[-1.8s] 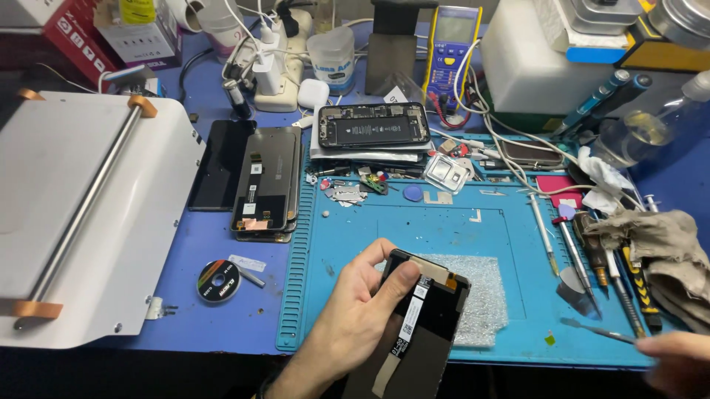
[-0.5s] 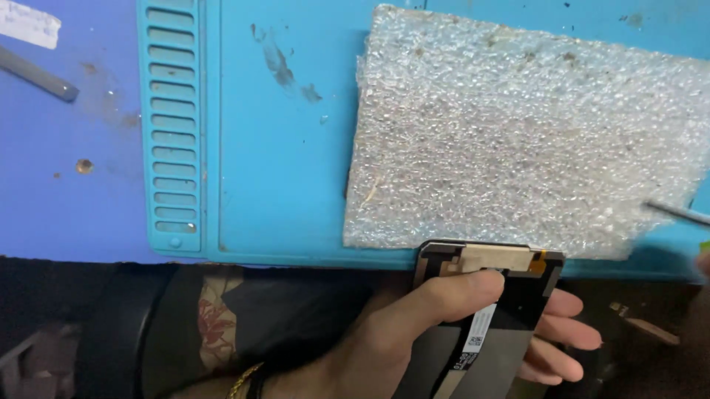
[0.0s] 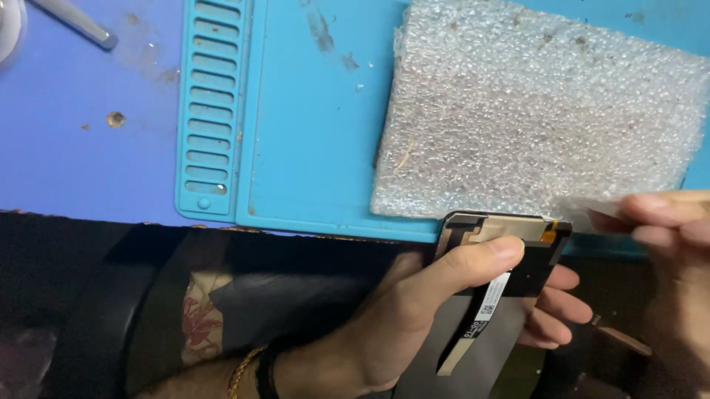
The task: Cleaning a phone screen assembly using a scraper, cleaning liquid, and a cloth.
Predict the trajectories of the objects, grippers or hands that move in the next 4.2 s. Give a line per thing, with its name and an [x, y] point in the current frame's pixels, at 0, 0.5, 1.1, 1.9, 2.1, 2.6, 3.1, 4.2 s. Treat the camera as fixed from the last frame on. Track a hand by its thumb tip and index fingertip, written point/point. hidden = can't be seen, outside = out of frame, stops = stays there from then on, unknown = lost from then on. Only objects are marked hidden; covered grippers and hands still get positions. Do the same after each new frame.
black phone screen assembly: [490, 310] [483, 299] [487, 310] [489, 317] [486, 316] [483, 318] [480, 321] [481, 313]
metal scraper: [610, 211] [591, 224] [565, 243] [574, 234] [555, 235] [560, 230] [558, 234] [563, 225]
left hand: [511, 247]/[575, 285] [511, 239]/[555, 215] [523, 249]/[559, 220] [533, 255]/[569, 258] [532, 254]/[564, 255] [527, 261]/[567, 263] [524, 266]/[563, 268] [526, 261]/[564, 259]

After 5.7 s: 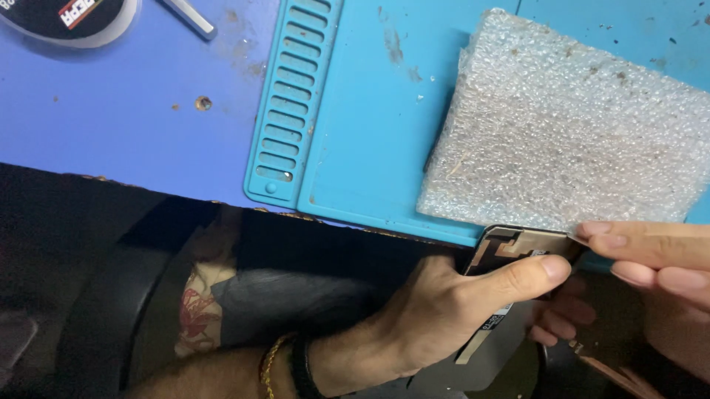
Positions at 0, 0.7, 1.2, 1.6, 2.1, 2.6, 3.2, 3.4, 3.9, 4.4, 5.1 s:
black phone screen assembly: [510, 310] [509, 311] [511, 309] [499, 315] [492, 320] [487, 321] [490, 316] [493, 313] stops
metal scraper: [580, 239] [576, 237] [576, 232] [560, 240] [709, 347] [529, 237] [518, 228] [536, 229] [543, 230] [534, 224] [545, 224]
left hand: [558, 267]/[588, 275] [557, 268]/[589, 275] [562, 266]/[592, 269] [555, 265]/[580, 258] [549, 260]/[574, 285] [551, 263]/[575, 278] [554, 265]/[577, 279] [557, 266]/[585, 278] [559, 266]/[585, 277] [563, 264]/[591, 271] [559, 262]/[584, 276]
right hand: [646, 277]/[584, 244] [641, 274]/[571, 247] [615, 269]/[564, 249] [633, 308]/[620, 262] [603, 288]/[565, 249] [578, 262]/[563, 238] [568, 256]/[562, 234] [569, 269]/[551, 255] [595, 264]/[551, 227] [594, 261]/[558, 222] [585, 255]/[585, 240]

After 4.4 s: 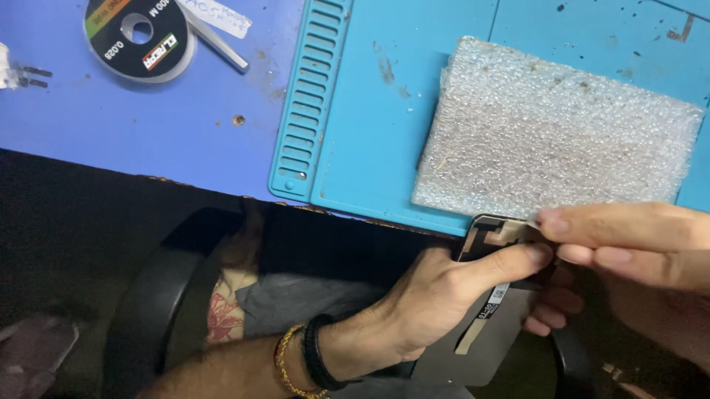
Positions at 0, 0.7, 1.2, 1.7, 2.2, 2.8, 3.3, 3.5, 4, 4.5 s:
black phone screen assembly: [490, 301] [490, 301] [496, 302] [492, 304] [494, 302] [586, 329] [672, 278] [651, 263] [660, 254] [651, 256]
metal scraper: [536, 227] [545, 227] [666, 201] [663, 143] [657, 139] outside outside outside outside outside
left hand: [547, 253]/[577, 262] [544, 252]/[573, 268] [546, 254]/[573, 284] [539, 256]/[566, 285] [541, 255]/[568, 283] [702, 233]/outside outside outside/[699, 180] outside/[693, 193] outside
right hand: [594, 261]/[558, 225] [584, 256]/[583, 240] [573, 214]/[548, 213] [593, 167]/[628, 148] [564, 180]/[604, 172] outside outside outside outside outside

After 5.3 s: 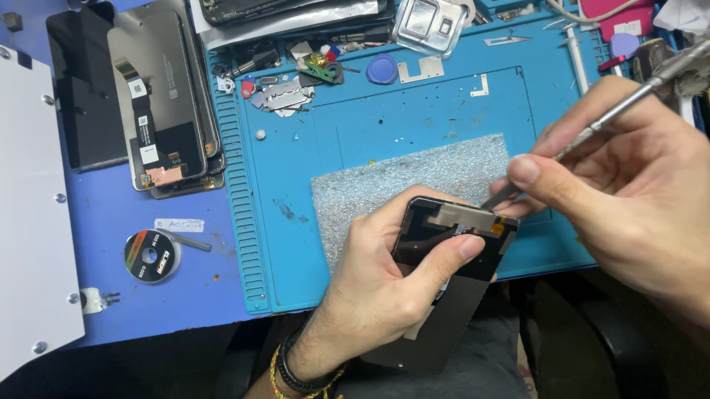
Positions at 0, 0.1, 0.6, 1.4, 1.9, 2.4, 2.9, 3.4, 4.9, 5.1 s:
metal scraper: [591, 130] [594, 129] [594, 130] [574, 135] [589, 144] [577, 145] [572, 140] [589, 143] [609, 155] [600, 162]
left hand: [478, 241]/[470, 228] [479, 241]/[469, 227] [480, 245]/[467, 232] [482, 251]/[480, 223] [481, 249]/[455, 248] [483, 254]/[458, 252] [482, 259]/[470, 246] [482, 254]/[466, 247] [482, 251]/[462, 247] [479, 251]/[468, 242]
right hand: [507, 164]/[540, 157] [511, 162]/[545, 153] [510, 164]/[543, 156] [492, 164]/[522, 163] [505, 163]/[542, 162] [491, 177]/[528, 171] [492, 169]/[533, 167] [509, 168]/[545, 163] [526, 158]/[568, 148] [510, 174]/[560, 167]

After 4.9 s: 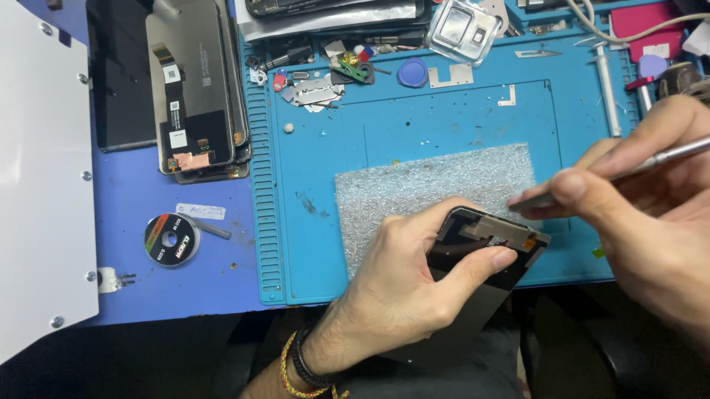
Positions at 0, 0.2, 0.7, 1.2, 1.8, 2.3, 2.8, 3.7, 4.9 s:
metal scraper: [643, 165] [634, 172] [663, 256] [656, 277] [663, 283] [662, 297] hidden hidden hidden
left hand: [509, 253]/[487, 249] [506, 252]/[493, 244] [502, 250]/[497, 233] [504, 247]/[494, 234] [504, 249]/[492, 238] [506, 257]/[491, 248] [505, 256]/[491, 248] [505, 261]/[497, 244] [500, 261]/[490, 249]
right hand: [557, 164]/[600, 157] [539, 179]/[592, 175] [542, 207]/[537, 230] [538, 212]/[523, 225] [547, 246]/[530, 227] [588, 278]/[528, 231] [558, 261]/[563, 253] [552, 248]/[533, 228] [606, 226]/[599, 260]

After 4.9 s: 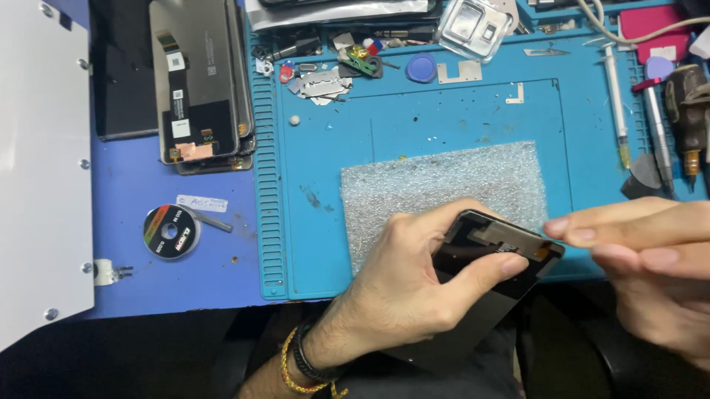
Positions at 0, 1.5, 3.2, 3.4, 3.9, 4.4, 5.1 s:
black phone screen assembly: [477, 290] [464, 305] [476, 303] [483, 307] [486, 312] [475, 314] [484, 313]
white toothbrush: hidden hidden outside [646, 271] [543, 252] [500, 233] [640, 270]
left hand: [517, 260]/[505, 248] [506, 261]/[499, 251] [521, 267]/[528, 244] [530, 280]/[534, 262] [533, 287]/[524, 271] [526, 281]/[500, 268] [530, 276]/[516, 277]
right hand: [617, 229]/[609, 262] outside outside/[708, 217] [668, 282]/[638, 247] [579, 252]/[564, 242] [538, 238]/[519, 220] [659, 265]/[678, 320]

